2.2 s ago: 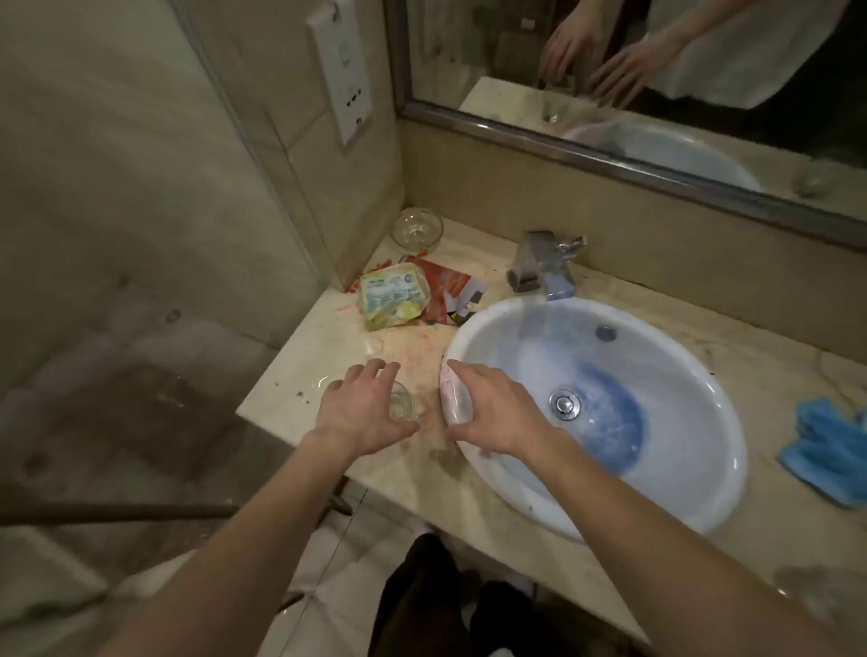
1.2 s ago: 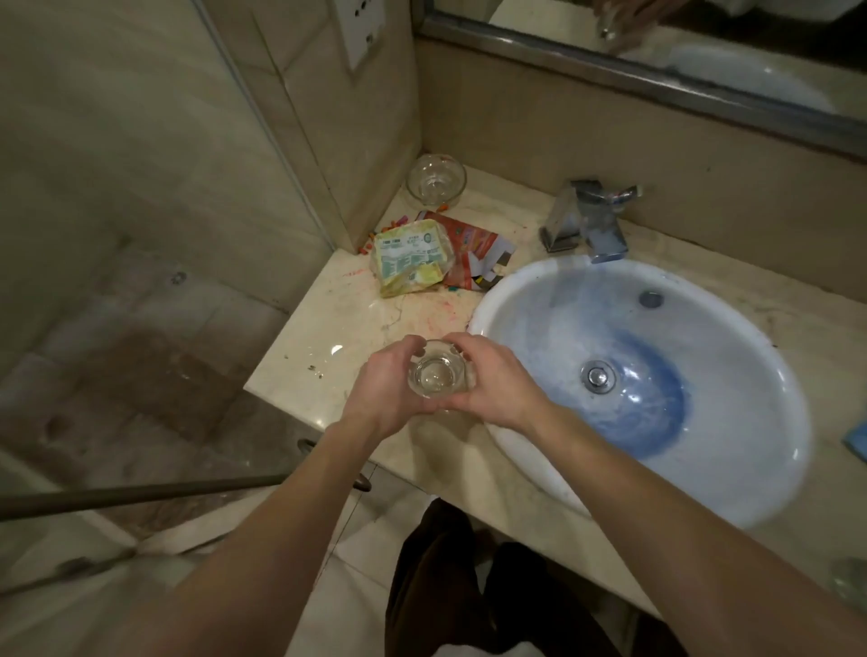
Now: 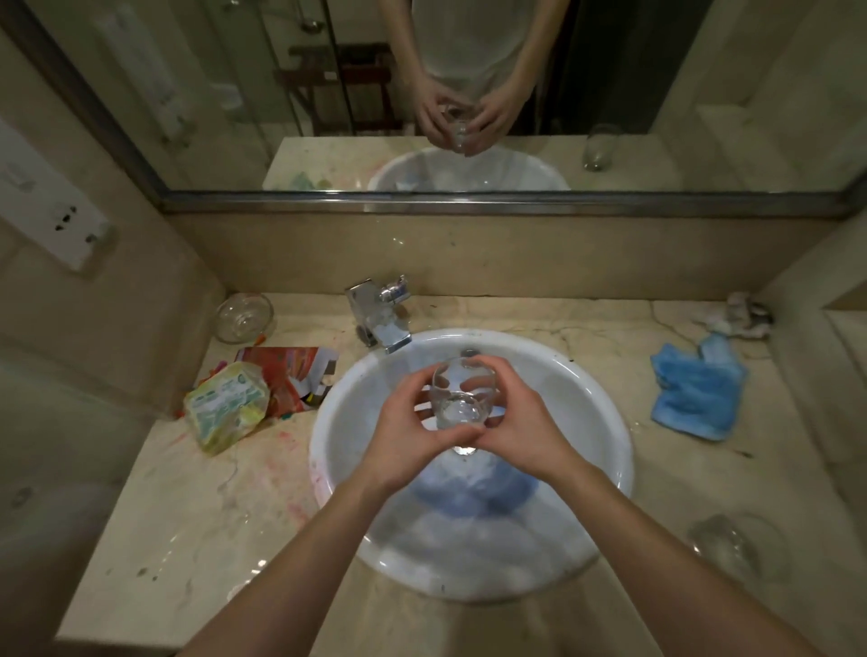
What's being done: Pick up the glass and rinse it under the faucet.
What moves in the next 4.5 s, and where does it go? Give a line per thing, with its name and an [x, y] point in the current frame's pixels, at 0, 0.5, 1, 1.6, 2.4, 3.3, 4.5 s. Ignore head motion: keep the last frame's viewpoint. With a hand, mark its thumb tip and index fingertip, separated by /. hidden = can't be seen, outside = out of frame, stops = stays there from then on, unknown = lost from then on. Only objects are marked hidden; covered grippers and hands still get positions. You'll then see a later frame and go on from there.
clear drinking glass: [462, 400] [436, 388] [418, 392] [416, 383] [413, 384] [404, 371] [414, 383]
left hand: [481, 430]/[448, 367] [454, 411]/[425, 373] [434, 408]/[407, 378] [435, 398]/[408, 369] [431, 396]/[403, 370] [422, 396]/[395, 349] [395, 377]/[412, 388]
right hand: [449, 439]/[464, 362] [435, 424]/[438, 364] [444, 324]/[431, 280] [429, 324]/[400, 270] [437, 324]/[407, 271] [397, 376]/[406, 346] [407, 400]/[420, 369]

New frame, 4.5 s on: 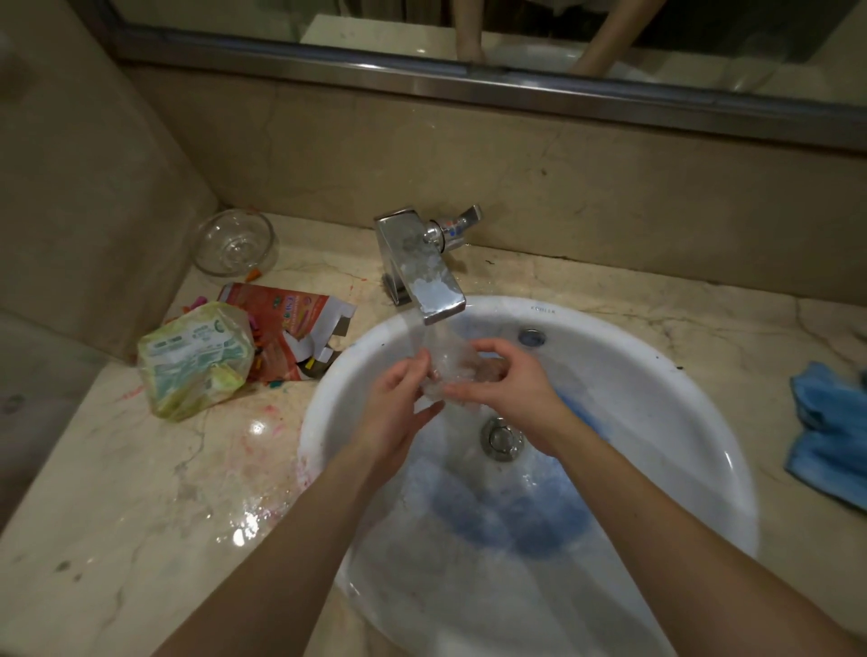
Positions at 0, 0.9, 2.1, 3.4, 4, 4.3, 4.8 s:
left hand: [428, 355]/[449, 374] [478, 395]/[441, 342] [460, 364]/[428, 327] [439, 352]/[444, 351] [432, 356]/[435, 357] [451, 353]/[443, 341] [449, 361]/[441, 359]
right hand: [442, 393]/[462, 348] [445, 409]/[467, 340] [440, 396]/[455, 335] [452, 347]/[460, 344] [455, 340]/[454, 349] [462, 335]/[459, 347] [463, 333]/[455, 346]

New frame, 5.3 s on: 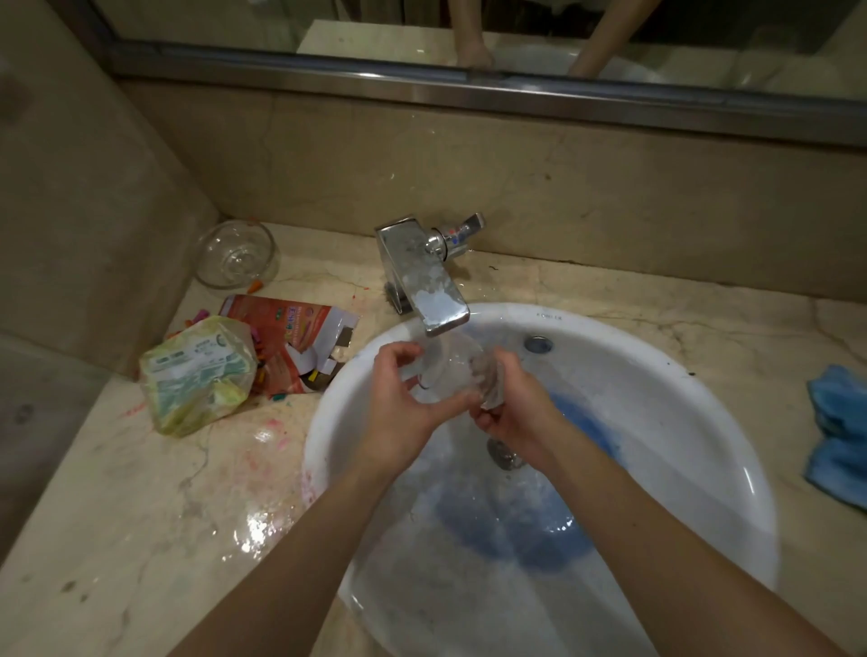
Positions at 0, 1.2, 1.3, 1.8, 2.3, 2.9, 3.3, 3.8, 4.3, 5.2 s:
clear drinking glass: [454, 373] [453, 368] [453, 368] [451, 381] [443, 369] [442, 372] [447, 387] [458, 415] [459, 414] [470, 426]
left hand: [476, 396]/[427, 350] [482, 401]/[456, 347] [482, 397]/[454, 350] [483, 395]/[447, 359] [475, 408]/[432, 349] [477, 394]/[441, 361] [482, 391]/[454, 381] [484, 419]/[460, 393] [488, 458]/[455, 384] [500, 463]/[463, 400]
right hand: [488, 352]/[465, 373] [478, 330]/[449, 361] [477, 325]/[446, 365] [447, 347]/[450, 363] [455, 359]/[440, 330] [455, 336]/[434, 363] [455, 340]/[451, 363] [481, 287]/[494, 247] [467, 277]/[482, 214] [517, 320]/[523, 295]

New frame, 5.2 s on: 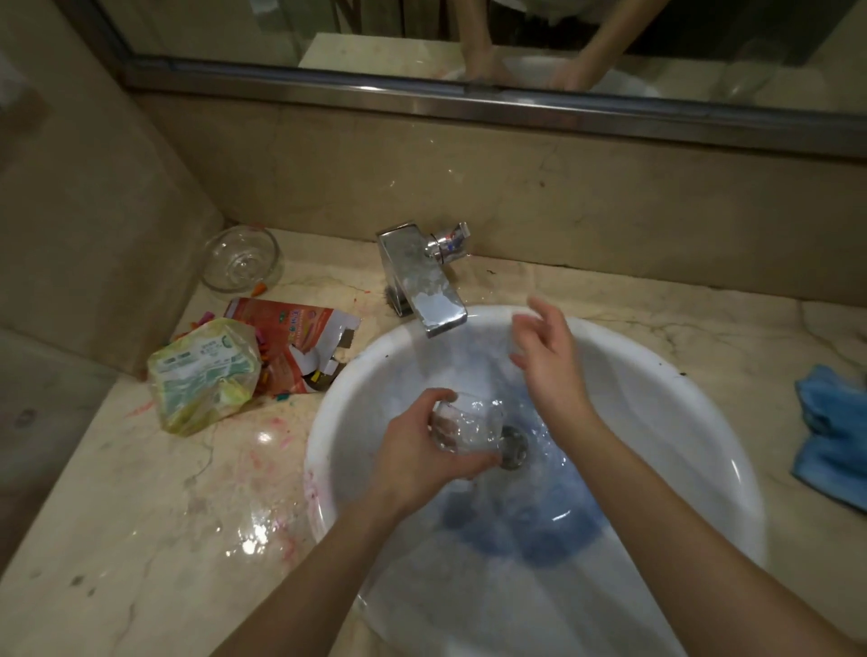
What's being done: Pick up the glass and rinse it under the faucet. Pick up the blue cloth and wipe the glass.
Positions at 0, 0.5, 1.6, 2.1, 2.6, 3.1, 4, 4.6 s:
clear drinking glass: [469, 425] [504, 447] [757, 497] outside outside outside [649, 413] [548, 416]
blue cloth: [833, 438] [833, 438] [833, 438] [833, 438] [833, 438] [838, 419] [726, 354] [593, 396]
left hand: [498, 461]/[462, 400] [534, 483]/[491, 437] [754, 565]/[742, 456] [857, 607]/[813, 545] outside/[853, 557] outside/[863, 472] [672, 467]/[651, 382] [590, 458]/[558, 367]
right hand: [513, 323]/[520, 299] [520, 442]/[515, 446] [727, 557]/[785, 468] outside outside outside [834, 364]/[845, 351] [620, 441]/[610, 397]

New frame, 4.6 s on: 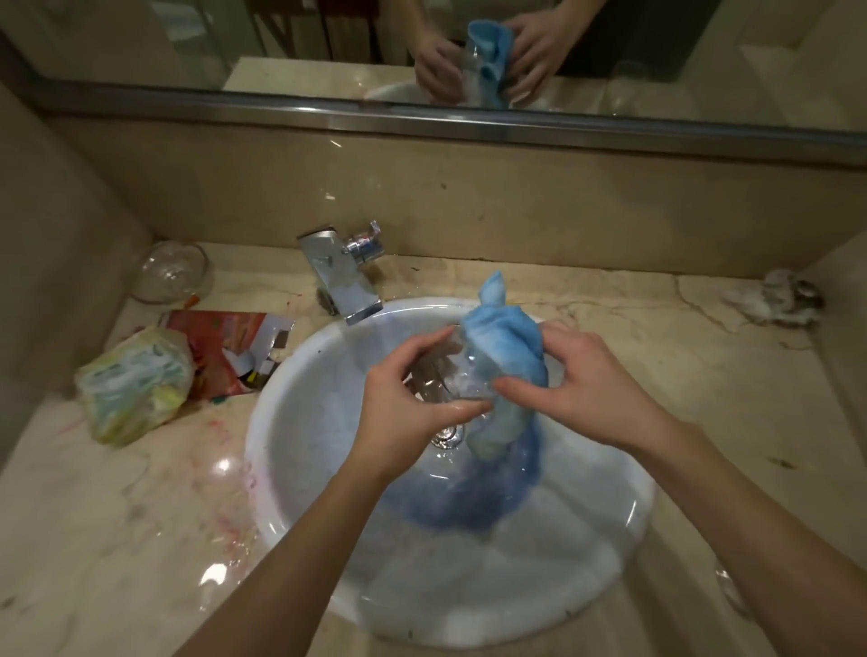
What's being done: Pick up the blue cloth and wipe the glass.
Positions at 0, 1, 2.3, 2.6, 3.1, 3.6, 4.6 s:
clear drinking glass: [450, 378] [460, 390] [468, 391] [468, 383] [478, 375] [476, 366] [467, 372]
blue cloth: [503, 366] [503, 419] [483, 411] [495, 397] [483, 426] [491, 413] [486, 379]
left hand: [486, 409]/[454, 335] [476, 437]/[467, 357] [456, 339]/[473, 387] [449, 338]/[460, 367] [452, 330]/[475, 320] [488, 372]/[478, 334] [441, 315]/[465, 346]
right hand: [496, 384]/[497, 355] [492, 421]/[470, 403] [485, 454]/[468, 451] [518, 442]/[528, 426] [490, 419]/[467, 393] [516, 360]/[465, 361] [457, 399]/[455, 393]

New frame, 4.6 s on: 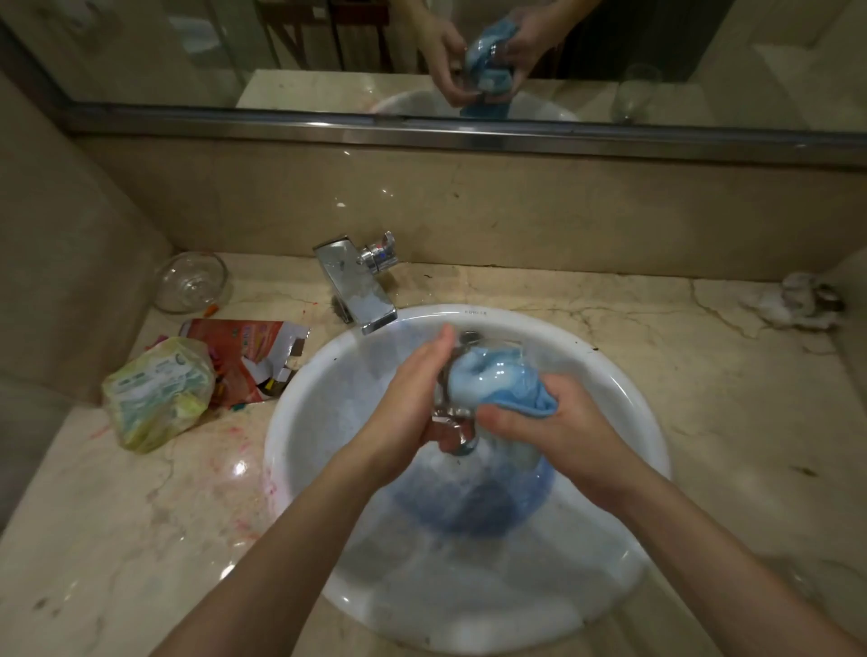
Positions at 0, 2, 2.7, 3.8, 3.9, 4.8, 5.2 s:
clear drinking glass: [484, 382] [436, 348] [476, 354] [463, 365] [464, 370] [469, 412] [491, 421]
blue cloth: [503, 390] [472, 365] [526, 359] [576, 371] [598, 334] [490, 393] [497, 418]
left hand: [457, 326]/[481, 355] [424, 330]/[473, 341] [522, 387]/[465, 282] [500, 405]/[450, 324] [503, 416]/[457, 336] [503, 455]/[483, 363] [506, 475]/[506, 383]
right hand: [475, 410]/[472, 404] [453, 389]/[480, 315] [507, 315]/[475, 337] [595, 345]/[588, 342] [612, 321]/[621, 302] [503, 414]/[500, 446] [486, 480]/[457, 443]

